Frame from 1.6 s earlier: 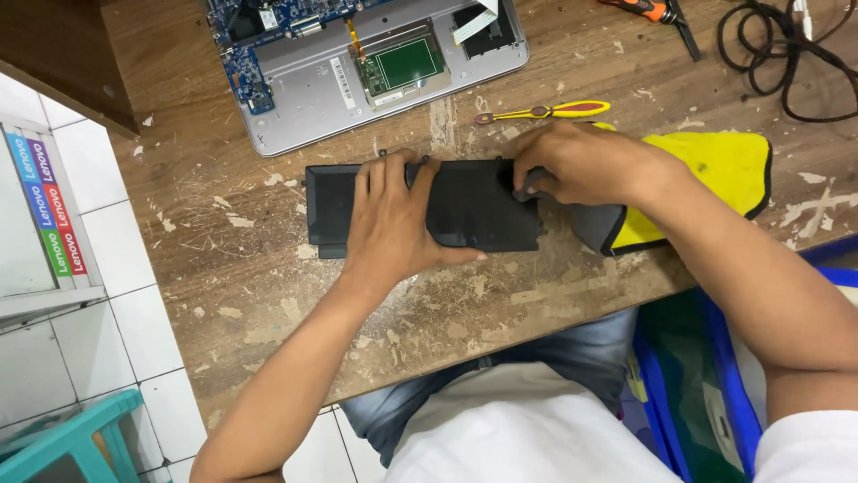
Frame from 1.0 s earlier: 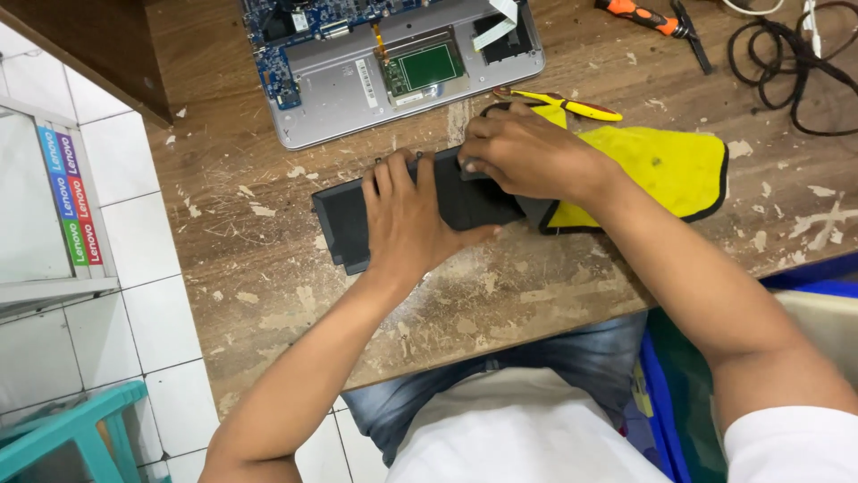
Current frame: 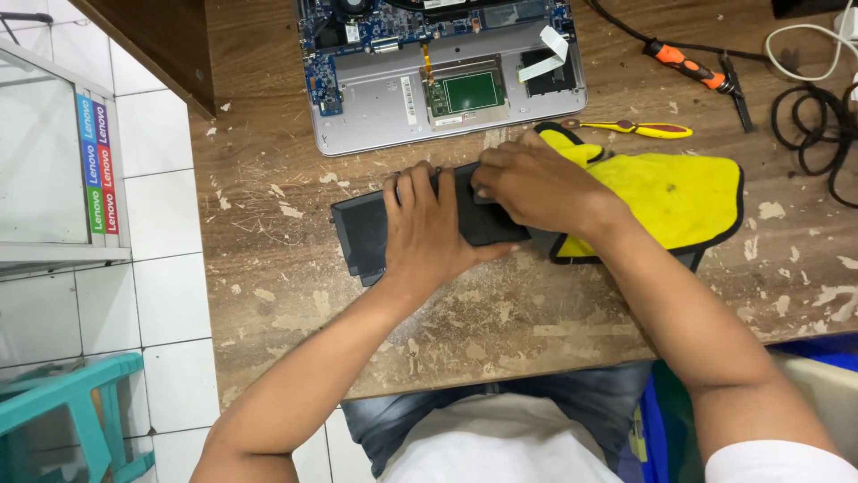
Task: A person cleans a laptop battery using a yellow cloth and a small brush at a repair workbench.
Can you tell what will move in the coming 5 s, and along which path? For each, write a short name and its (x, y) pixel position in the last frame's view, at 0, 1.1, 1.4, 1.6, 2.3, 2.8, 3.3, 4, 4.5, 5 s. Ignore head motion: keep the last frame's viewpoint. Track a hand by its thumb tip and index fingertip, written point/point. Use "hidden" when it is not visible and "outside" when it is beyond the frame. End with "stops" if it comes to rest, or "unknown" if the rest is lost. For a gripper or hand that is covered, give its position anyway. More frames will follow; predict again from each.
yellow and grey cloth: (641, 201) (634, 203) (678, 206) (705, 211) (677, 208) (654, 207) (703, 220) (699, 218) (704, 218) (662, 218)
left hand: (515, 256)/(445, 180) (512, 252)/(447, 178) (516, 253)/(447, 175) (514, 252)/(447, 173) (512, 256)/(449, 172) (513, 254)/(450, 172) (511, 254)/(449, 169) (510, 272)/(459, 184) (477, 287)/(459, 188) (474, 281)/(461, 188)
right hand: (480, 198)/(484, 192) (473, 201)/(474, 194) (524, 182)/(522, 179) (553, 172)/(552, 168) (514, 191)/(519, 181) (496, 191)/(495, 186) (559, 169)/(554, 167) (539, 199)/(534, 187) (546, 202)/(535, 200) (502, 207)/(492, 208)

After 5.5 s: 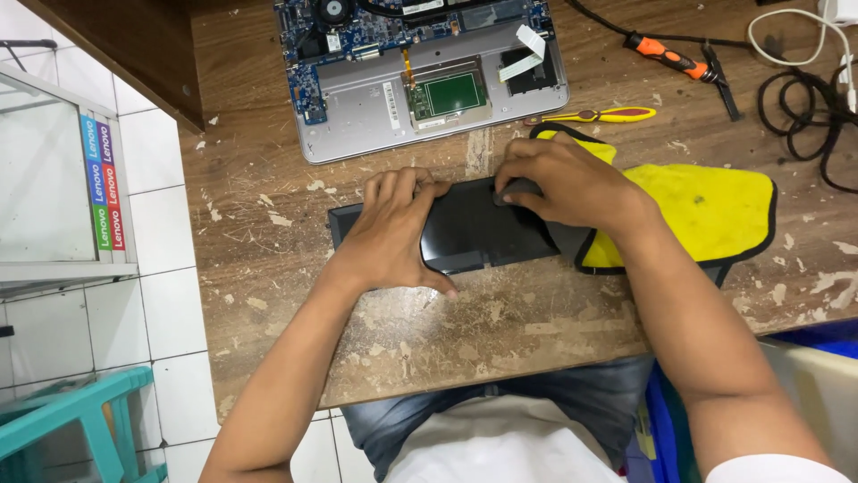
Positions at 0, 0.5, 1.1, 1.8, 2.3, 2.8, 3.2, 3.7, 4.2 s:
black laptop battery: (445, 229) (446, 230) (444, 229) (444, 230) (449, 220) (445, 229) (449, 224) (462, 230) (528, 252)
yellow and grey cloth: (670, 212) (689, 214) (661, 211) (679, 213) (745, 225) (717, 206) (753, 216) outside outside
left hand: (453, 302)/(444, 194) (453, 286)/(446, 191) (476, 269)/(449, 193) (477, 272)/(449, 193) (478, 270)/(447, 190) (440, 198)/(447, 191) (487, 264)/(467, 172) (491, 275)/(488, 177) (552, 318)/(576, 211)
right hand: (509, 199)/(501, 193) (527, 202)/(516, 197) (481, 209)/(470, 205) (495, 211)/(480, 208) (570, 193)/(560, 192) (534, 208)/(518, 208) (577, 168)/(571, 164) (546, 263)/(524, 167) (548, 335)/(585, 214)

